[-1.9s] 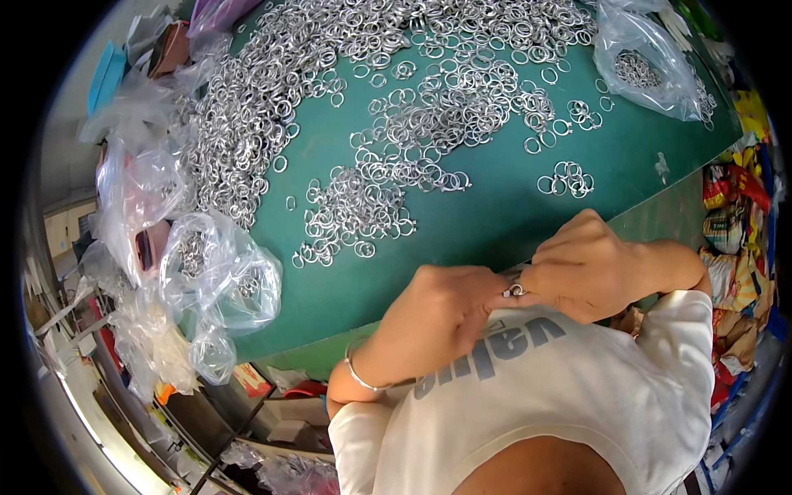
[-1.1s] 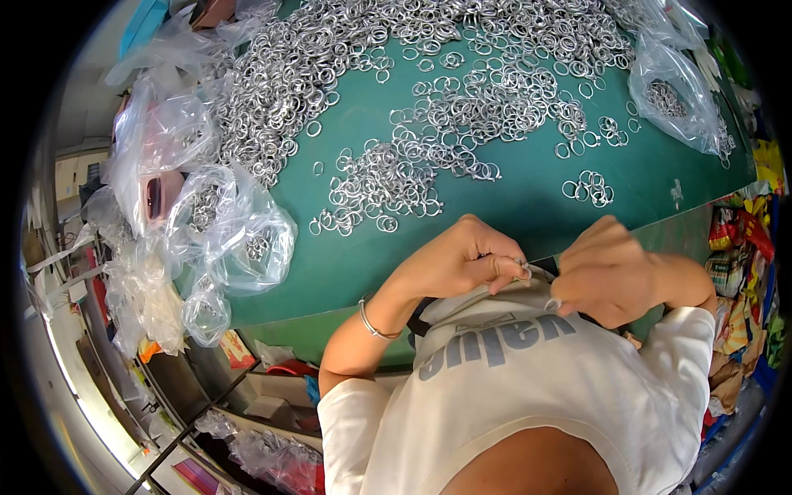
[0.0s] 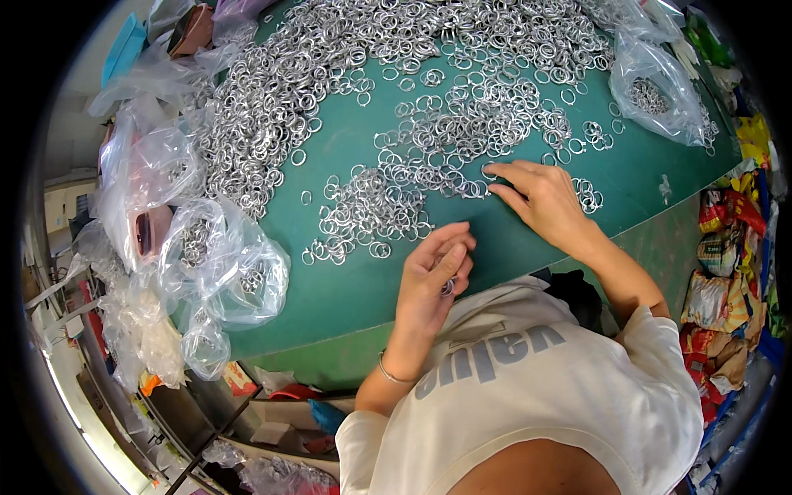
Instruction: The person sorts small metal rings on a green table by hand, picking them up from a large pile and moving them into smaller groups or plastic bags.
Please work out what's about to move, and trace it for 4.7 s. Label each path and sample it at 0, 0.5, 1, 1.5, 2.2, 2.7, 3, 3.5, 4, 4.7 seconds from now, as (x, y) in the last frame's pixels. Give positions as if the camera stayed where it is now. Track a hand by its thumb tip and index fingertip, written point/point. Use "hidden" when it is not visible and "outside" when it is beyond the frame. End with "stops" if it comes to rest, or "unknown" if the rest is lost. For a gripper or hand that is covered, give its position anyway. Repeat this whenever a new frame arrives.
bunch of silver rings: hidden hidden (541, 172) (550, 188) (515, 203) (505, 211) (504, 218) (501, 214) (501, 219) (495, 212)
left hand: (459, 243)/(466, 225) (465, 216)/(456, 191) (442, 234)/(441, 225) (450, 232)/(445, 210) (505, 239)/(500, 212) (488, 227)/(490, 210) (488, 216)/(491, 204) (495, 239)/(486, 225) (481, 220)/(480, 201) (501, 240)/(501, 228)
right hand: (494, 187)/(490, 167) (510, 205)/(505, 187) (512, 170)/(502, 170) (562, 169)/(537, 157) (519, 201)/(487, 171) (521, 186)/(474, 181) (509, 189)/(470, 187) (513, 178)/(472, 183) (511, 194)/(474, 189) (511, 191)/(480, 186)

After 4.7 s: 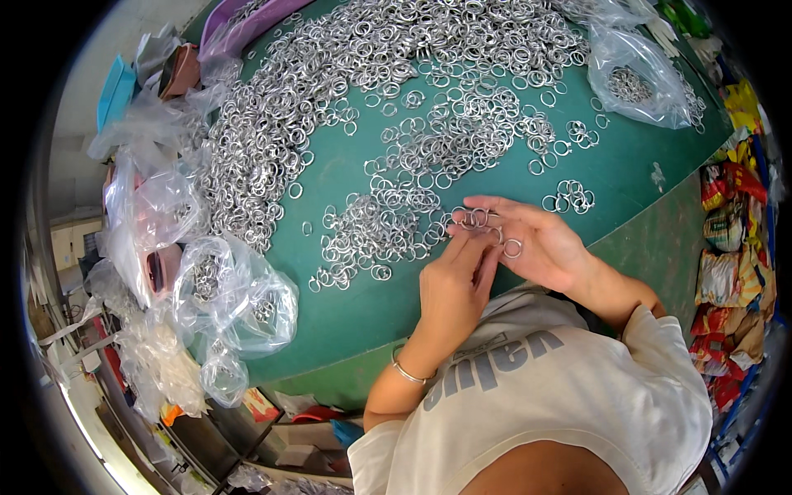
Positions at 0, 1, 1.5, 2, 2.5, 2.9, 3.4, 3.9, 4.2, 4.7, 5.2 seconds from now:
bunch of silver rings: (485, 225) (534, 206) (594, 119) (629, 59) hidden hidden hidden hidden hidden hidden hidden
handful of silver rings: hidden hidden (455, 239) (451, 249) (447, 258) (445, 264) (482, 236) (517, 208) (505, 213) (488, 230) hidden
silver ring with clasp: hidden hidden hidden hidden hidden (547, 201) (547, 201) (542, 189) (534, 203) (508, 200) hidden
left hand: (495, 251)/(493, 240) (494, 219)/(503, 220) (485, 212)/(477, 201) (478, 221)/(481, 213) (476, 223)/(485, 217) (466, 243)/(463, 230) (543, 214)/(541, 192) (541, 192)/(537, 187) (531, 199)/(537, 210) (514, 213)/(512, 212) (526, 207)/(525, 194)
right hand: (498, 203)/(468, 201) (505, 209)/(500, 211) (614, 14)/(611, 37) (643, 38)/(608, 29) (670, 69)/(644, 68) (647, 104)/(636, 81) (586, 183)/(591, 175) (584, 187)/(579, 180) (586, 186)/(577, 168) (557, 191)/(561, 191) (583, 174)/(572, 190)

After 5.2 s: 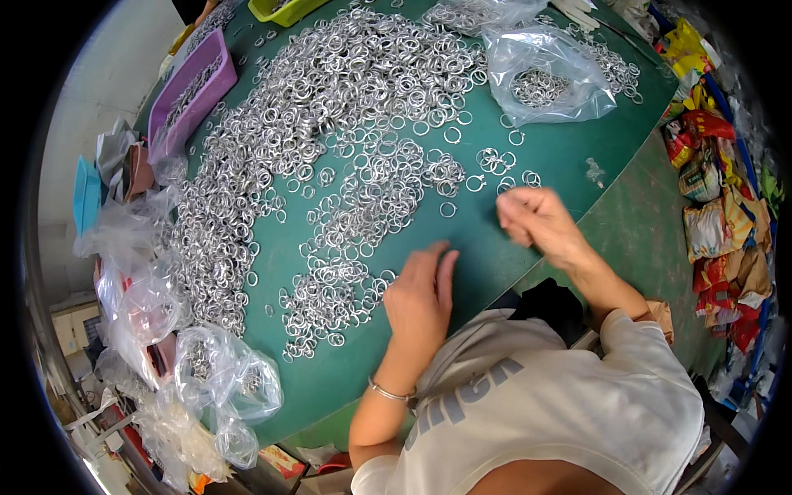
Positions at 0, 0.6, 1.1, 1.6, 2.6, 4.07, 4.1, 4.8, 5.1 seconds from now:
handful of silver rings: hidden hidden (391, 297) hidden hidden (314, 383) (312, 386) (346, 380) (358, 369)
left hand: (447, 256)/(443, 244) (434, 226)/(428, 220) (409, 275)/(404, 272) (418, 307)/(410, 306) (396, 324)/(413, 323) (308, 362)/(308, 358) (304, 364)/(304, 360) (359, 359)/(341, 353) (365, 346)/(344, 343)
right hand: (501, 204)/(495, 222) (489, 230)/(484, 215) (508, 168)/(503, 157) (442, 231)/(438, 218) (429, 246)/(435, 240) (385, 256)/(359, 244) (385, 255)/(358, 241) (353, 347)/(328, 333) (359, 361)/(326, 338)

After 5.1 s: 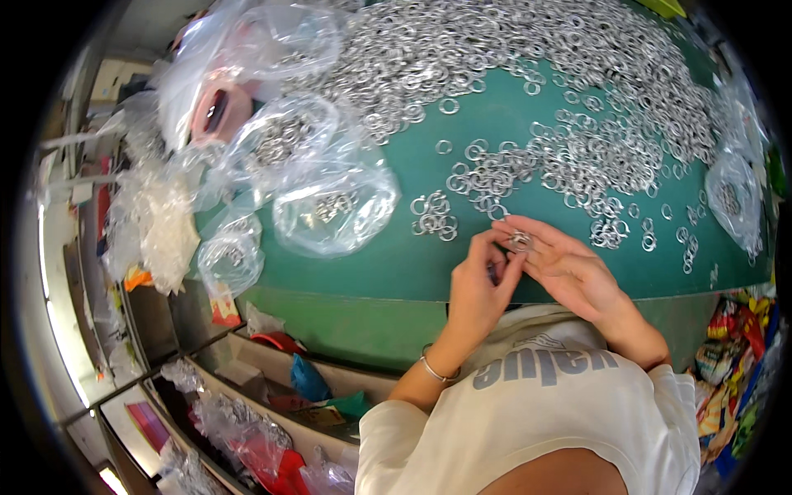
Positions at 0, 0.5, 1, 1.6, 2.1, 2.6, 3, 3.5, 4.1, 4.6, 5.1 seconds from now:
handful of silver rings: (493, 272) (392, 255) (424, 254) (461, 253) (433, 248) (453, 248) (469, 248) hidden hidden hidden (470, 242)
small bunch of silver rings: (521, 240) (412, 228) hidden hidden hidden hidden hidden hidden hidden hidden hidden
few silver rings: hidden hidden hidden hidden hidden (599, 231) (597, 235) (602, 224) (570, 208) (535, 193) (536, 204)
left hand: (520, 256)/(503, 238) (410, 233)/(405, 226) (438, 223)/(422, 208) (475, 234)/(477, 227) (458, 222)/(462, 221) (447, 213)/(449, 200) (493, 228)/(489, 211) (485, 212)/(472, 200) (481, 204)/(476, 198) (480, 204)/(493, 207) (506, 228)/(502, 219)
right hand: (543, 265)/(507, 219) (520, 272)/(494, 224) (498, 220)/(483, 179) (538, 210)/(533, 185) (595, 184)/(599, 177) (583, 225)/(586, 215) (580, 224)/(584, 218) (579, 219)/(570, 217) (523, 172)/(528, 167) (514, 212)/(514, 199) (512, 210)/(518, 217)

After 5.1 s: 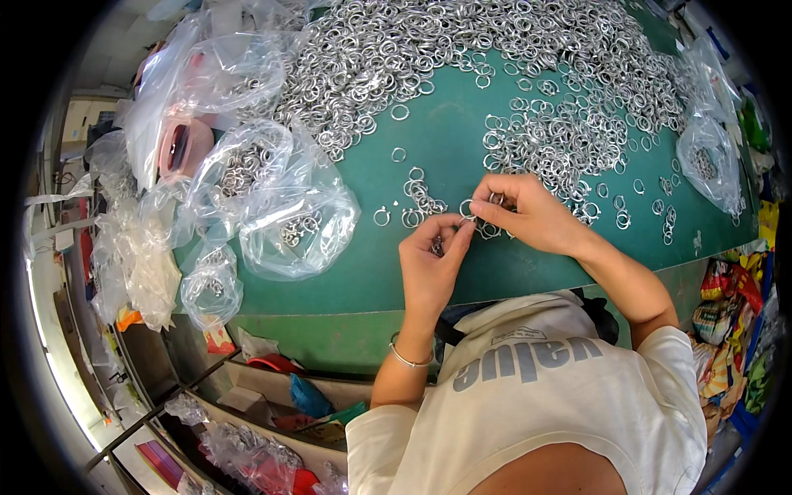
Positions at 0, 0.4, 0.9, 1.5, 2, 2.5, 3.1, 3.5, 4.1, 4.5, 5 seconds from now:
handful of silver rings: (437, 246) hidden hidden hidden hidden hidden (489, 243) (471, 250) (356, 291) (258, 313) hidden
few silver rings: (499, 199) hidden hidden hidden hidden hidden hidden (558, 207) (540, 226) (532, 231) hidden
left hand: (472, 227)/(466, 219) (435, 231)/(421, 214) (416, 231)/(404, 221) (459, 240)/(450, 220) (471, 230)/(466, 210) (494, 227)/(488, 209) (467, 203)/(515, 197) (447, 215)/(465, 216) (329, 288)/(335, 267) (244, 321)/(241, 307) (214, 307)/(205, 297)
right hand: (474, 209)/(482, 215) (460, 192)/(446, 174) (464, 191)/(460, 192) (514, 202)/(510, 175) (576, 212)/(570, 203) (560, 203)/(558, 191) (553, 193)/(547, 176) (550, 217)/(538, 203) (538, 238)/(523, 223) (529, 240)/(515, 230) (534, 227)/(523, 223)

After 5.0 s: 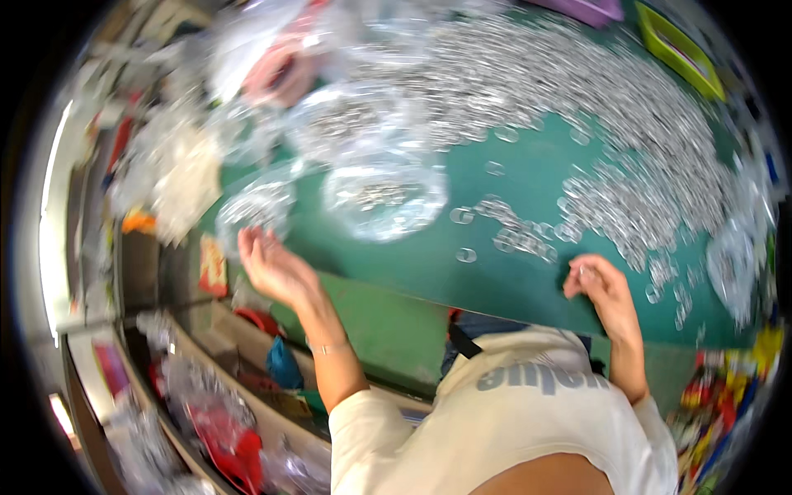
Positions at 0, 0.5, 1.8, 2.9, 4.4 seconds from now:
few silver rings: hidden hidden (650, 264) (655, 279) (661, 252)
left hand: (252, 240)/(244, 227) (562, 259)/(583, 224) (543, 220)/(562, 200) (553, 212)/(546, 203) (655, 128)/(652, 125)
right hand: (580, 273)/(573, 267) (593, 240)/(597, 232) (660, 259)/(648, 257) (653, 277)/(648, 267) (657, 260)/(656, 236)

